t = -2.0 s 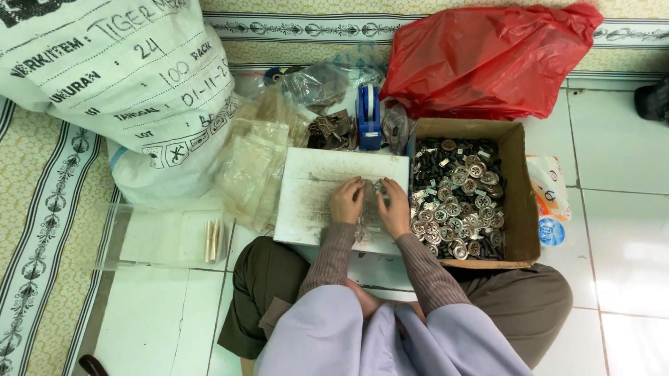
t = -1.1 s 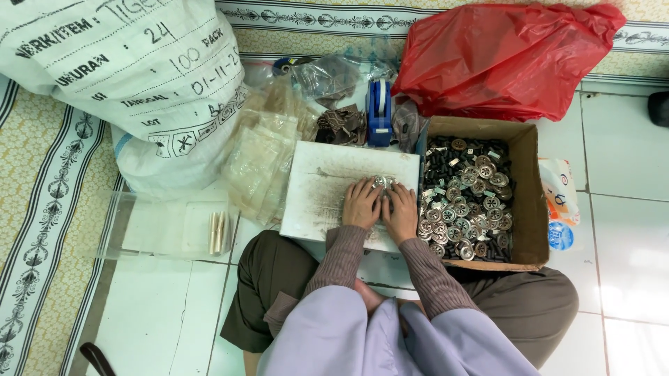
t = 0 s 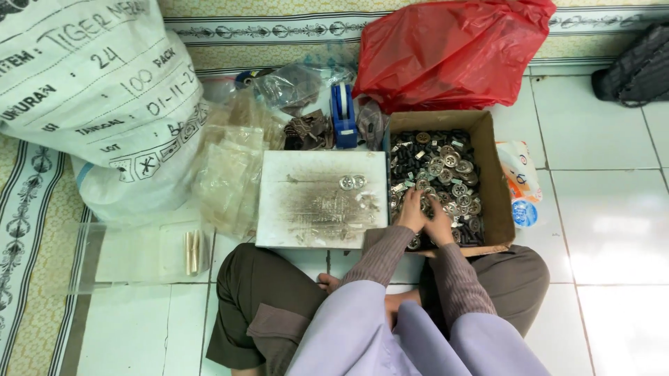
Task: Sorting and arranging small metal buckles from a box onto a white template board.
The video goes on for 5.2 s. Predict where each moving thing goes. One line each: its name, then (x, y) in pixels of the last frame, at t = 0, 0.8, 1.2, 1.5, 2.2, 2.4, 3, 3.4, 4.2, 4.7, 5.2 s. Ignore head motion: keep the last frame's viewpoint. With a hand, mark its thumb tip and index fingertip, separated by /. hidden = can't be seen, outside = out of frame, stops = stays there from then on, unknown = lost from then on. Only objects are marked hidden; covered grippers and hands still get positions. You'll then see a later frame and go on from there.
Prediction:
round silver metal buckle: hidden (426, 202) (427, 197) (425, 197) (427, 197) (428, 198) (351, 184) (335, 181) stops
left hand: (421, 214)/(423, 190) (422, 206)/(421, 201) (426, 197)/(421, 196) (426, 196)/(423, 189) (428, 199)/(427, 190) (430, 199)/(426, 196) (341, 185)/(332, 178) (337, 196)/(337, 181) (343, 197)/(342, 183) stops
right hand: (416, 213)/(427, 194) (428, 203)/(429, 200) (430, 201)/(432, 195) (433, 202)/(434, 198) (432, 203)/(435, 195) (434, 202)/(438, 195) (358, 187)/(359, 179) (340, 185)/(338, 176) (345, 195)/(345, 183) (347, 195)/(349, 181) (363, 190)/(358, 179)

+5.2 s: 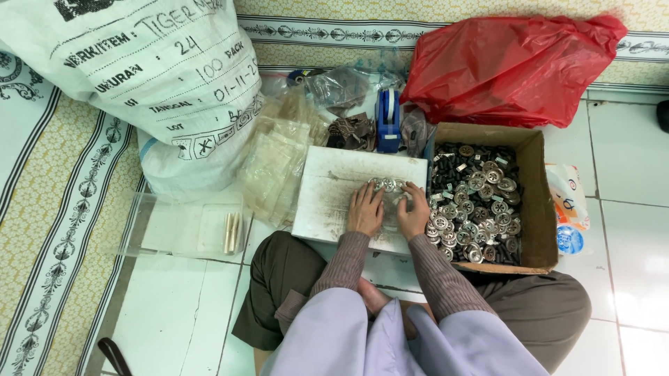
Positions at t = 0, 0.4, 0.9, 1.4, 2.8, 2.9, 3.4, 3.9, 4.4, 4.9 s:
round silver metal buckle: hidden hidden hidden (460, 215) (465, 208) (469, 210) (450, 201) (403, 195) stops
left hand: (382, 202)/(384, 187) (432, 207)/(436, 195) (440, 229)/(444, 217) (461, 220)/(457, 212) (463, 207)/(463, 208) (467, 209)/(468, 209) (448, 217)/(444, 186) (399, 199)/(396, 194) stops
right hand: (404, 196)/(401, 185) (473, 208)/(477, 201) (446, 237)/(455, 215) (468, 214)/(468, 211) (469, 213)/(476, 202) (473, 215)/(475, 207) (459, 205)/(460, 192) (408, 200)/(412, 189) (405, 201)/(410, 187) (401, 203)/(402, 196)

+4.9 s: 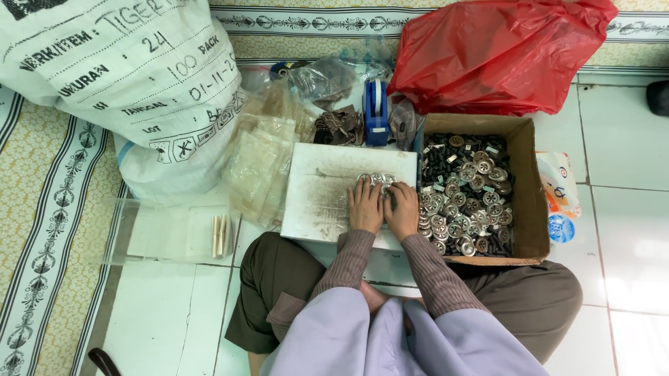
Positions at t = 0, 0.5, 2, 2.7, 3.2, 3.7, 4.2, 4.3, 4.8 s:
round silver metal buckle: hidden hidden (447, 203) (446, 204) (437, 200) (378, 187) stops
left hand: (382, 195)/(380, 183) (404, 190)/(400, 176) (452, 205)/(444, 201) (451, 200)/(447, 198) (437, 204)/(439, 192) (378, 189)/(371, 179) (376, 196)/(376, 184) stops
right hand: (387, 195)/(387, 188) (448, 194)/(445, 185) (461, 206)/(462, 202) (462, 204)/(462, 200) (445, 204)/(446, 199) (384, 192)/(383, 184) (390, 193)/(387, 183) (389, 194)/(386, 188) (384, 195)/(383, 185)

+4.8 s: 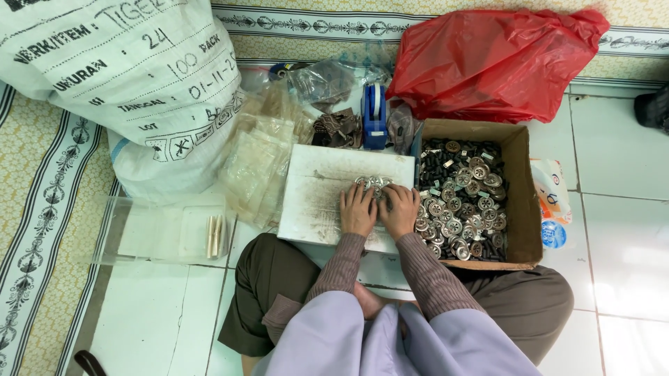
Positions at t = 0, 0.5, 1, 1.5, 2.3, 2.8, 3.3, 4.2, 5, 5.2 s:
round silver metal buckle: hidden hidden hidden hidden (451, 210) (456, 207) (423, 197) (365, 192) (364, 191) (367, 187)
left hand: (375, 200)/(374, 188) (361, 193)/(358, 181) (436, 233)/(445, 206) (434, 232)/(435, 223) (449, 215)/(450, 211) (460, 213)/(456, 206) (417, 200)/(423, 198) (368, 199)/(368, 180) (369, 195)/(360, 178) (354, 187)/(342, 172)
right hand: (383, 199)/(382, 189) (424, 196)/(428, 184) (438, 237)/(450, 210) (445, 227)/(451, 219) (453, 212)/(453, 208) (466, 213)/(468, 207) (442, 201)/(437, 189) (381, 205)/(386, 187) (382, 205)/(389, 186) (413, 196)/(419, 179)

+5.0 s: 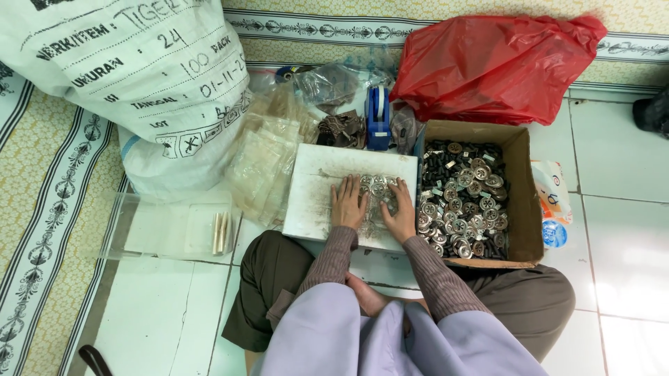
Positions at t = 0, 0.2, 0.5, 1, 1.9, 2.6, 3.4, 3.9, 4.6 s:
round silver metal buckle: hidden hidden hidden hidden hidden hidden (449, 211) (455, 208) (389, 197)
left hand: (368, 192)/(360, 175) (353, 184)/(341, 170) (416, 195)/(415, 177) (432, 240)/(440, 212) (429, 234)/(434, 217) (431, 233)/(436, 222) (451, 210)/(450, 206) (456, 207)/(455, 203) (384, 199)/(379, 185)
right hand: (381, 201)/(388, 183) (411, 192)/(417, 176) (452, 203)/(458, 189) (440, 235)/(444, 214) (443, 231)/(447, 216) (443, 235)/(448, 215) (455, 215)/(453, 210) (464, 210)/(463, 207) (400, 200)/(397, 192)

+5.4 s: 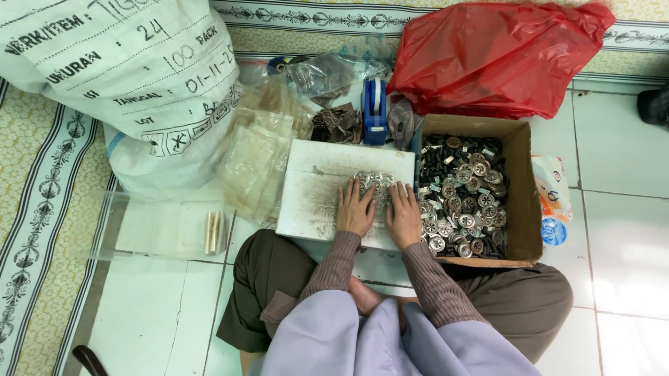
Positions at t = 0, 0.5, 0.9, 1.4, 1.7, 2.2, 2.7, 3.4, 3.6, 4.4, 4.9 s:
round silver metal buckle: hidden hidden hidden hidden hidden hidden hidden (452, 208) (451, 206) (370, 196) (371, 198)
left hand: (375, 200)/(374, 185) (380, 203)/(378, 189) (380, 201)/(378, 196) (380, 201)/(372, 192) (379, 193)/(374, 186) (431, 222)/(437, 204) (428, 218)/(430, 217) (449, 210)/(449, 208) (446, 208)/(448, 207) (361, 198)/(364, 191) (363, 202)/(363, 193)
right hand: (390, 204)/(391, 187) (385, 204)/(394, 189) (387, 204)/(391, 199) (390, 201)/(392, 191) (418, 194)/(415, 188) (433, 226)/(438, 212) (441, 227)/(439, 216) (455, 212)/(454, 207) (453, 210)/(455, 206) (379, 203)/(373, 198) (378, 205)/(375, 196)

